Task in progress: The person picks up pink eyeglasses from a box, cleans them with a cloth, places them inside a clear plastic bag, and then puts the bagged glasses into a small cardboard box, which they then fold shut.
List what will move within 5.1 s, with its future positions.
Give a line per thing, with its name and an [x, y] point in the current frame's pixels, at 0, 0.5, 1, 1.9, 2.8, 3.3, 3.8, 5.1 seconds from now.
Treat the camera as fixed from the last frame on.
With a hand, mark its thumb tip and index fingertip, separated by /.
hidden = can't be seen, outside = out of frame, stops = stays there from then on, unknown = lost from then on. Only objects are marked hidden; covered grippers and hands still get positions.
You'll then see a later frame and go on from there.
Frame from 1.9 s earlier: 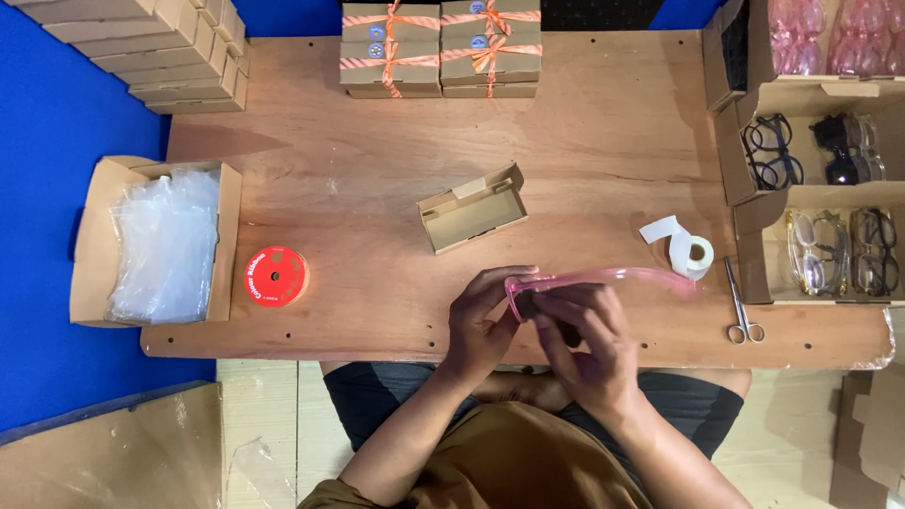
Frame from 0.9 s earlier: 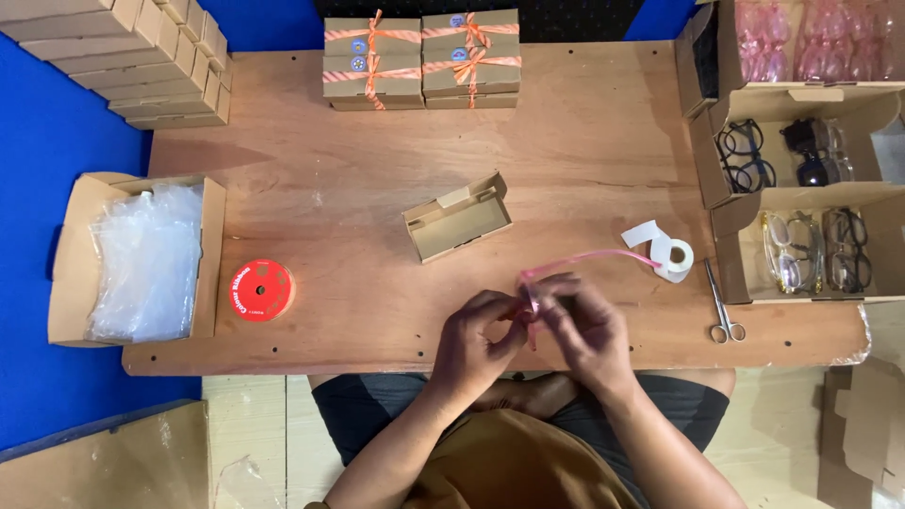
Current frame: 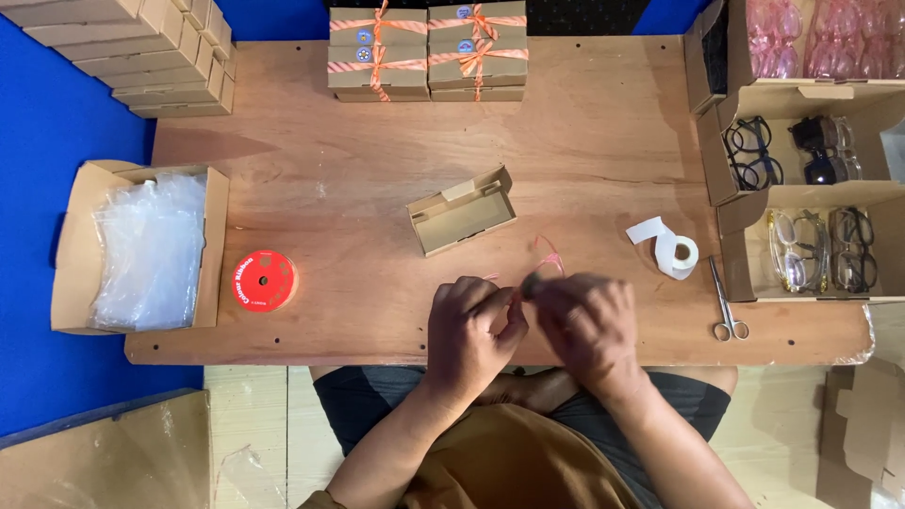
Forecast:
pink eyeglasses: [537, 271] [538, 274] [530, 287] [553, 280] [537, 301] [531, 294] [502, 314] [490, 346]
dark grey cleaning cloth: [533, 287] [526, 297] [563, 281] [536, 305] [582, 291] [547, 300] [550, 311] [521, 298]
left hand: [514, 304]/[519, 299] [516, 307]/[521, 299] [519, 307]/[523, 306] [528, 317]/[532, 314] [532, 316]/[533, 313] [526, 310]/[536, 309] [501, 316]/[518, 303] [513, 326]/[513, 310]
right hand: [533, 298]/[539, 297] [527, 312]/[530, 309] [561, 295]/[571, 294] [536, 324]/[539, 318] [597, 289]/[587, 273] [548, 301]/[543, 297] [534, 323]/[543, 296] [530, 304]/[527, 295]

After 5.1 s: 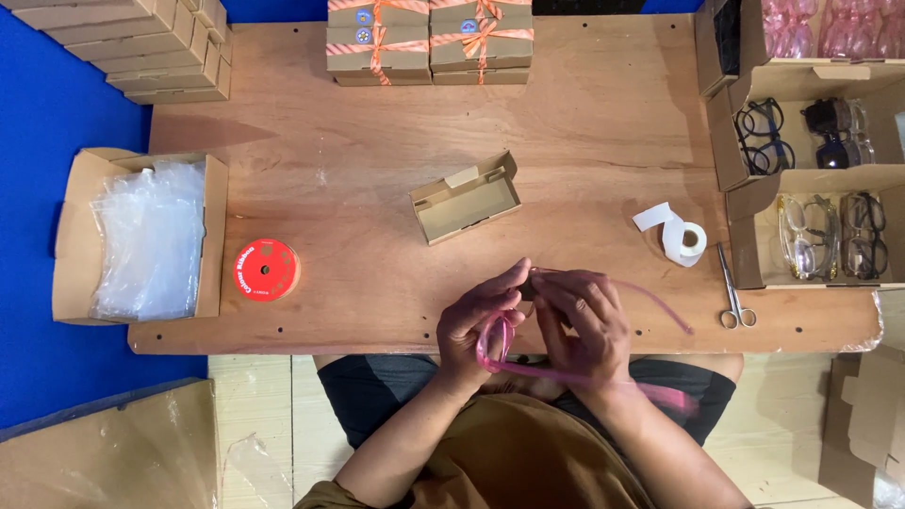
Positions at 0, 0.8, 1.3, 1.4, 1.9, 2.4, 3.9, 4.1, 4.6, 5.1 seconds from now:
pink eyeglasses: [498, 336] [494, 309] [483, 300] [491, 297] [505, 299] [515, 307] [553, 284] [533, 276] [523, 278] [533, 273]
dark grey cleaning cloth: [529, 288] [519, 295] [567, 296] [570, 295] [556, 319] [560, 324] [586, 281] [587, 280] [641, 233] [548, 291]
left hand: [520, 316]/[521, 301] [516, 301]/[520, 278] [482, 294]/[493, 278] [483, 292]/[502, 279] [487, 287]/[509, 290] [504, 297]/[522, 305] [564, 312]/[566, 302] [564, 318]/[560, 315] [561, 323]/[555, 322] [547, 301]/[543, 300]
right hand: [538, 294]/[535, 286] [526, 305]/[520, 294] [588, 298]/[577, 277] [598, 291]/[578, 265] [571, 340]/[551, 302] [560, 338]/[558, 332] [590, 259]/[582, 271] [590, 256]/[585, 269] [668, 207]/[649, 216] [553, 316]/[550, 275]

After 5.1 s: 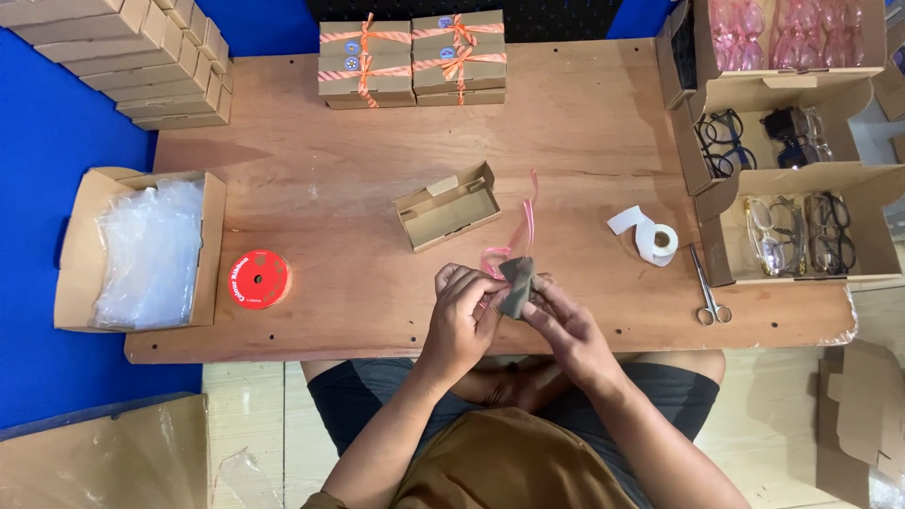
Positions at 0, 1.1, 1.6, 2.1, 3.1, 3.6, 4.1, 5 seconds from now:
pink eyeglasses: [498, 266] [503, 281] [494, 307] [507, 324] [461, 293] [492, 317] [478, 304] [508, 324]
dark grey cleaning cloth: [516, 286] [567, 252] [525, 273] [521, 284] [517, 293] [510, 285] [513, 290] [532, 272]
left hand: [512, 290]/[509, 291] [502, 318]/[504, 316] [528, 374]/[519, 368] [476, 368]/[504, 314] [492, 302]/[462, 261] [514, 314]/[483, 268] [502, 310]/[472, 265] [516, 325]/[493, 283]
right hand: [521, 308]/[519, 272] [583, 249]/[571, 240] [530, 276]/[527, 255] [523, 274]/[527, 262] [553, 314]/[514, 263] [510, 305]/[508, 273] [543, 291]/[512, 271] [531, 273]/[533, 268]

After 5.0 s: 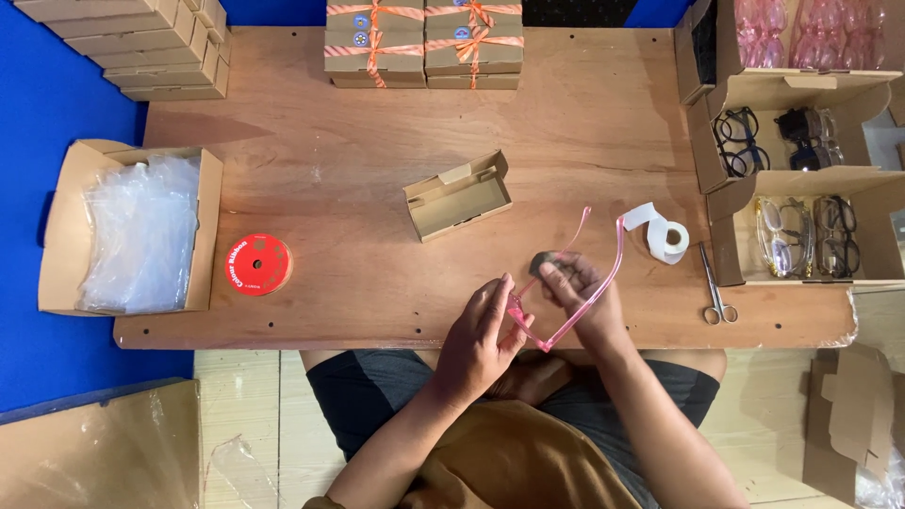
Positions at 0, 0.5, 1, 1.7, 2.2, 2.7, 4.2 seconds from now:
pink eyeglasses: [523, 320] [522, 333] [474, 283] [487, 273] [487, 271] [453, 270] [505, 293]
dark grey cleaning cloth: [544, 266] [578, 240] [600, 233] [520, 306] [529, 319] [571, 311] [514, 286]
left hand: [530, 320]/[510, 277] [529, 334]/[514, 290] [499, 308]/[486, 271] [511, 292]/[508, 275] [495, 302]/[504, 287] [456, 296]/[472, 281] [514, 346]/[505, 290]
right hand: [545, 267]/[545, 262] [582, 237]/[588, 230] [595, 238]/[610, 219] [519, 315]/[519, 302] [530, 328]/[537, 320] [572, 322]/[572, 303] [521, 299]/[516, 292]

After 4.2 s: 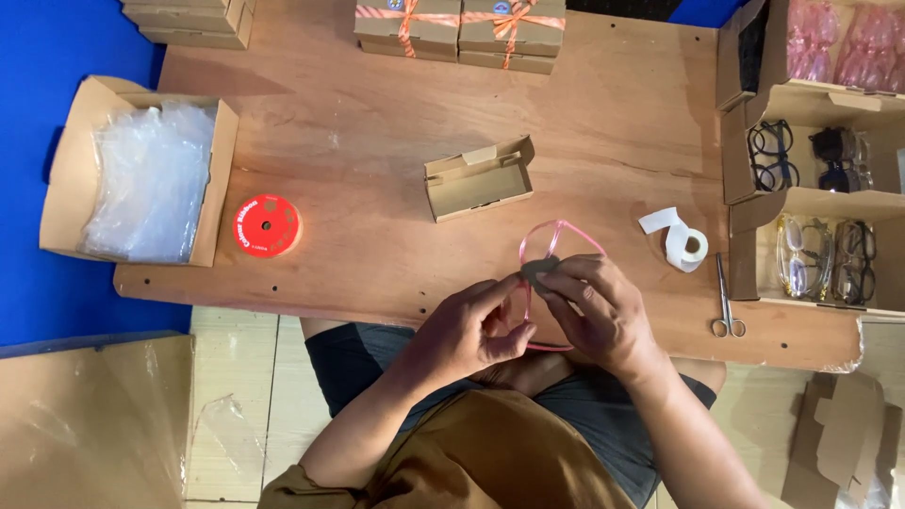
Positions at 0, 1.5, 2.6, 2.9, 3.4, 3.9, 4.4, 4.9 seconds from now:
pink eyeglasses: [529, 280] [521, 244] [577, 231] [575, 235] [580, 233] [559, 231] [560, 226] [575, 230]
dark grey cleaning cloth: [539, 273] [573, 267] [594, 238] [591, 242] [593, 242] [561, 275] [580, 274] [587, 252]
left hand: [533, 334]/[528, 277] [534, 312]/[515, 241] [507, 295]/[534, 292] [524, 273]/[556, 291] [543, 268]/[556, 290] [537, 263]/[556, 266] [531, 273]/[544, 261] [542, 291]/[551, 260]
right hand: [544, 287]/[540, 279] [591, 273]/[585, 263] [595, 228]/[598, 228] [588, 235]/[589, 235] [601, 244]/[608, 240] [543, 282]/[556, 272] [573, 280]/[580, 267] [579, 262]/[575, 243]

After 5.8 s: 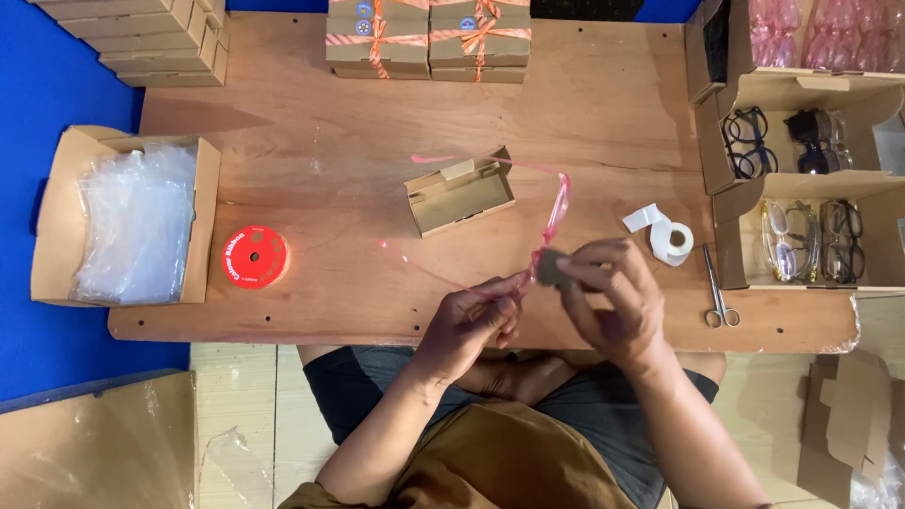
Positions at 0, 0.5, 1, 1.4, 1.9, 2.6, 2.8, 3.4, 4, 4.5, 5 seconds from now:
pink eyeglasses: [547, 238] [563, 271] [560, 276] [565, 283] [555, 279] [545, 252] [542, 247] [526, 261] [508, 274] [516, 269] [512, 259]
dark grey cleaning cloth: [556, 269] [611, 233] [600, 242] [608, 228] [600, 251] [567, 279] [564, 273] [554, 277] [548, 286] [524, 294] [518, 285]
left hand: [508, 308]/[523, 278] [517, 330]/[533, 300] [513, 334]/[531, 305] [508, 341]/[529, 315] [505, 340]/[527, 339] [526, 310]/[518, 265] [525, 307]/[515, 265] [506, 287]/[526, 262] [495, 282]/[502, 284] [510, 280]/[522, 274] [505, 267]/[513, 270]
right hand: [567, 274]/[564, 264] [609, 242]/[616, 237] [606, 247]/[604, 246] [612, 233]/[615, 223] [595, 257]/[609, 248] [557, 291]/[568, 270] [552, 284]/[573, 257] [544, 287]/[560, 272] [547, 302]/[558, 281] [532, 303]/[535, 293] [533, 296]/[530, 288]

